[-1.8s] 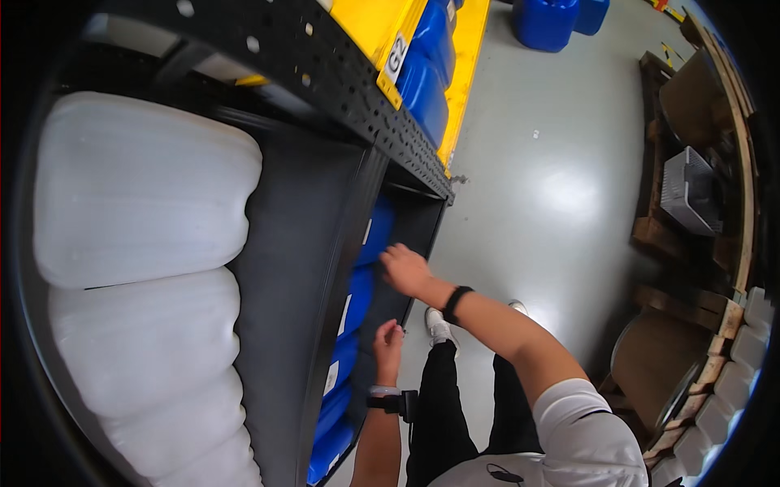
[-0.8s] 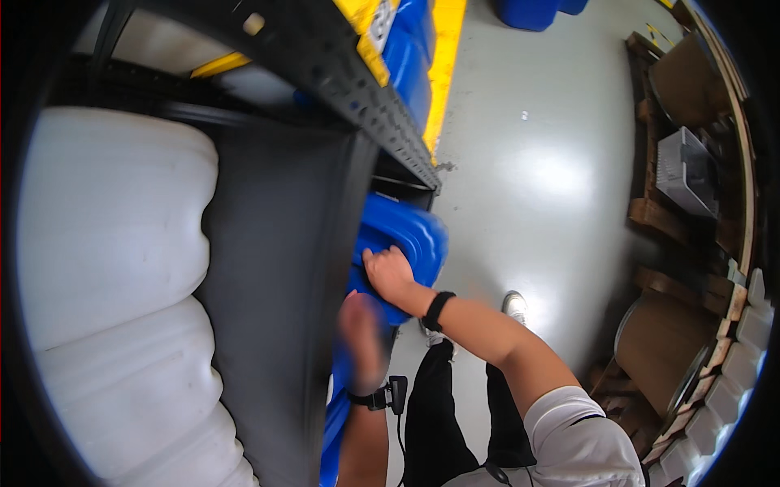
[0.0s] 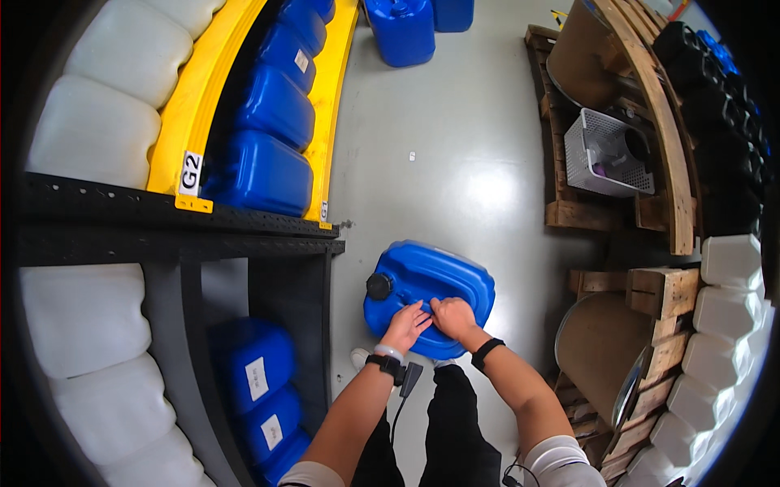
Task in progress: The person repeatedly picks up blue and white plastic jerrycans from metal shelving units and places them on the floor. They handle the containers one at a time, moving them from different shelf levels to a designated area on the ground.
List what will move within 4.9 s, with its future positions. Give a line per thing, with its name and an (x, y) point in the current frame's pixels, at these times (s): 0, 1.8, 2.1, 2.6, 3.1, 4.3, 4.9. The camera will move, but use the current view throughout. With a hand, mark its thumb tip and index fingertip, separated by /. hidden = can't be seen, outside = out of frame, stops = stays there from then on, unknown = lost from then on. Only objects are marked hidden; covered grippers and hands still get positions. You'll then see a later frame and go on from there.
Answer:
blue jerrycan with black cap: (430, 296) (429, 340) (388, 402) outside outside outside outside
left hand: (419, 302)/(423, 302) (416, 353)/(428, 350) (379, 420)/(392, 411) outside outside outside outside
right hand: (435, 311)/(439, 310) (440, 358)/(442, 351) (402, 424)/(398, 416) outside outside outside outside

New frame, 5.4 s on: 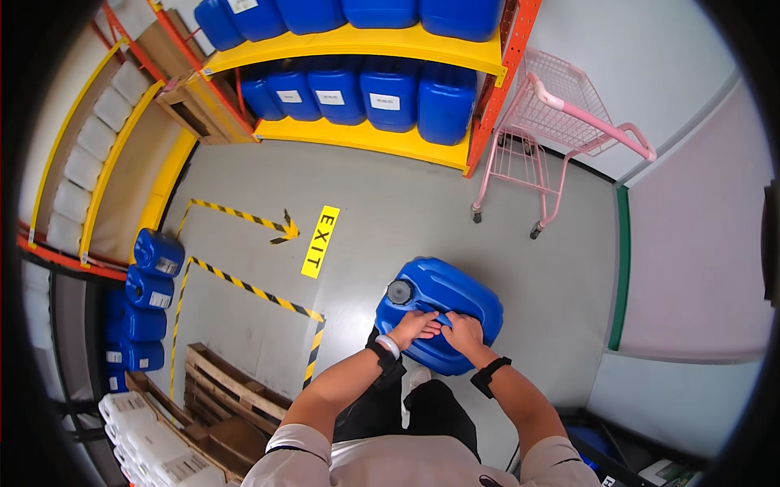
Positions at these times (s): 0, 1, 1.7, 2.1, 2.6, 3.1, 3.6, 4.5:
blue jerrycan with black cap: (439, 312) (419, 202) stops
left hand: (437, 313)/(437, 320) (413, 194)/(415, 199) (398, 236)/(394, 230) (391, 236)/(390, 238) (458, 273)/(457, 272) (486, 393)/(488, 386) (500, 428)/(499, 421) (539, 466)/(536, 463)
right hand: (448, 325)/(449, 319) (425, 205)/(423, 200) (427, 210)/(428, 199) (463, 308)/(463, 310) (450, 403)/(450, 403) (409, 464)/(410, 463) (424, 477)/(424, 475) (570, 479)/(569, 482)

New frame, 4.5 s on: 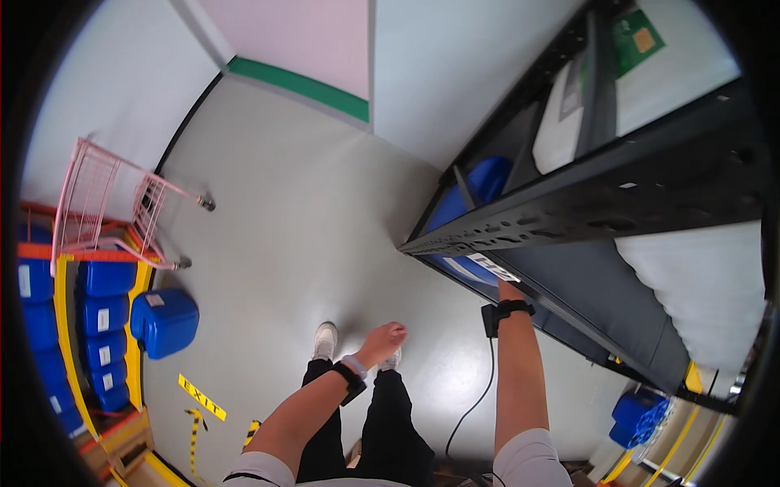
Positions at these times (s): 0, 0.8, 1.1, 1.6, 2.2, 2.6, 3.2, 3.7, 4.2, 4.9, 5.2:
blue jerrycan with blue cap: (469, 231) (466, 323) (428, 351) (257, 382) (167, 428) (160, 413) (157, 376) (157, 375) (157, 368) stops
left hand: (406, 334)/(404, 331) (478, 354)/(474, 341) (425, 370)/(419, 355) (236, 402)/(240, 399) (149, 435)/(150, 434) (143, 419)/(144, 417) (139, 381)/(143, 378) (141, 381)/(147, 380) (134, 403)/(139, 401) (145, 392)/(148, 388) (197, 433)/(201, 426)
right hand: (500, 260)/(510, 257) (491, 345)/(502, 336) (441, 377)/(449, 362) (266, 410)/(257, 399) (160, 432)/(157, 427) (150, 412)/(148, 409) (148, 377)/(145, 375) (146, 377)/(147, 375) (127, 383)/(128, 379) (202, 444)/(205, 437) (261, 483)/(267, 476)

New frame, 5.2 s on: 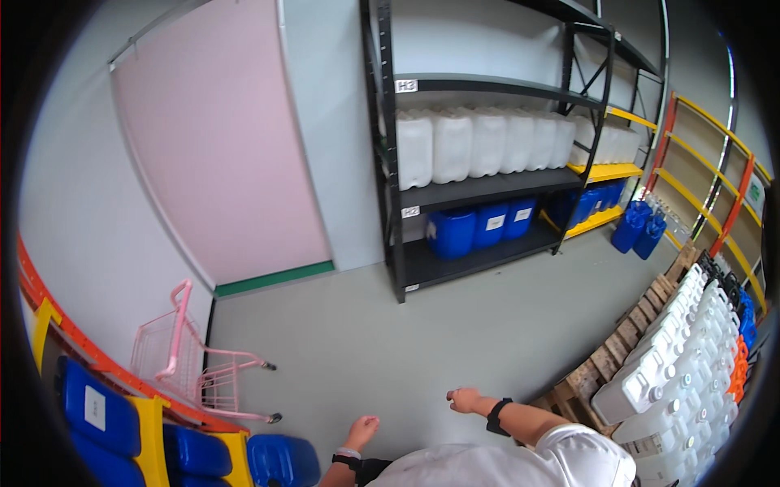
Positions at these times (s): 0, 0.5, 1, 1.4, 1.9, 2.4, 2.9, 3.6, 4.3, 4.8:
blue jerrycan with yellow cap: (451, 233) (451, 233) (451, 233) (451, 233) (451, 233) (451, 233) (455, 241) (459, 253) (454, 322) (417, 408)
left hand: (378, 420)/(377, 420) (435, 358)/(432, 358) (448, 287)/(446, 290) (430, 283)/(427, 288) (465, 262)/(463, 267) (486, 291)/(486, 295) (498, 279)/(498, 283) (470, 239)/(468, 243) (453, 304)/(456, 312) (413, 394)/(417, 398)
right hand: (453, 406)/(451, 400) (496, 382)/(495, 378) (494, 310)/(492, 308) (477, 269)/(474, 269) (481, 252)/(479, 254) (476, 248)/(473, 246) (463, 218)/(464, 213) (469, 244)/(468, 241) (465, 303)/(459, 303) (423, 386)/(415, 386)

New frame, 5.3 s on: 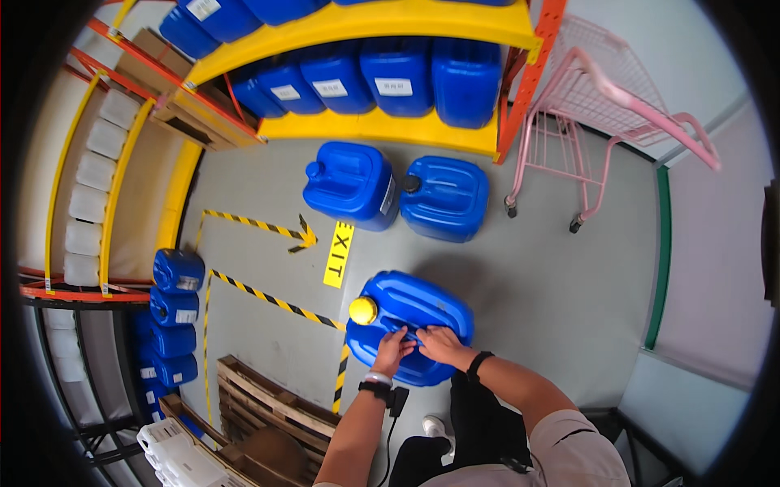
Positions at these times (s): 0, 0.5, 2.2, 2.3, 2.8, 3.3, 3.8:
blue jerrycan with yellow cap: (409, 326) (423, 279) (430, 269) stops
left hand: (404, 328)/(407, 330) (416, 280)/(421, 287) (436, 373)/(437, 366) (448, 379)/(449, 372) outside outside outside
right hand: (423, 346)/(424, 337) (436, 289)/(435, 287) (461, 483)/(462, 479) (457, 486)/(459, 483) outside outside outside

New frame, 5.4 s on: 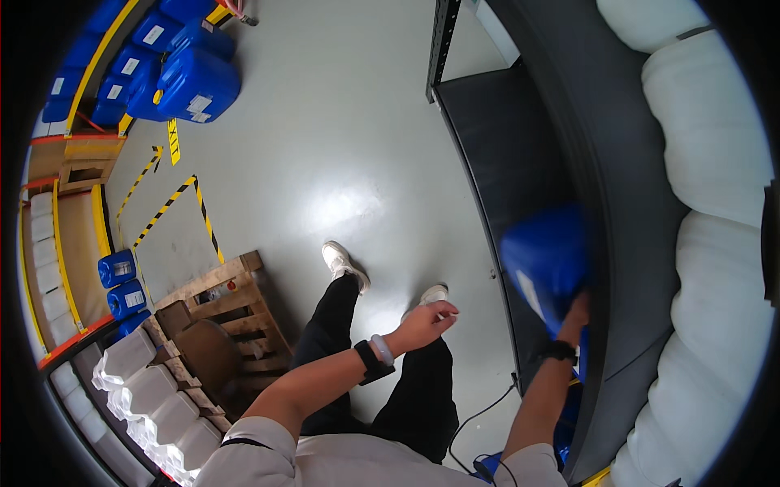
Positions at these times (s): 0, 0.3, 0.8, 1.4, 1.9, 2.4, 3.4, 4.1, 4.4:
blue jerrycan with blue cap: (548, 268) (470, 246) (218, 190) (125, 170) (112, 174) (126, 155) (138, 134) stops
left hand: (453, 321)/(455, 314) (447, 289)/(450, 278) (214, 205)/(226, 199) (122, 167)/(126, 172) (109, 171)/(112, 174) (125, 153)/(128, 157) (137, 137)/(141, 138) (121, 162)/(124, 162) (124, 154)/(129, 154)
right hand: (583, 288)/(596, 292) (476, 277)/(489, 273) (228, 207)/(233, 193) (127, 170)/(128, 162) (114, 173)/(114, 166) (126, 153)/(127, 150) (136, 131)/(135, 130) (146, 107)/(150, 102) (160, 156)/(169, 151)

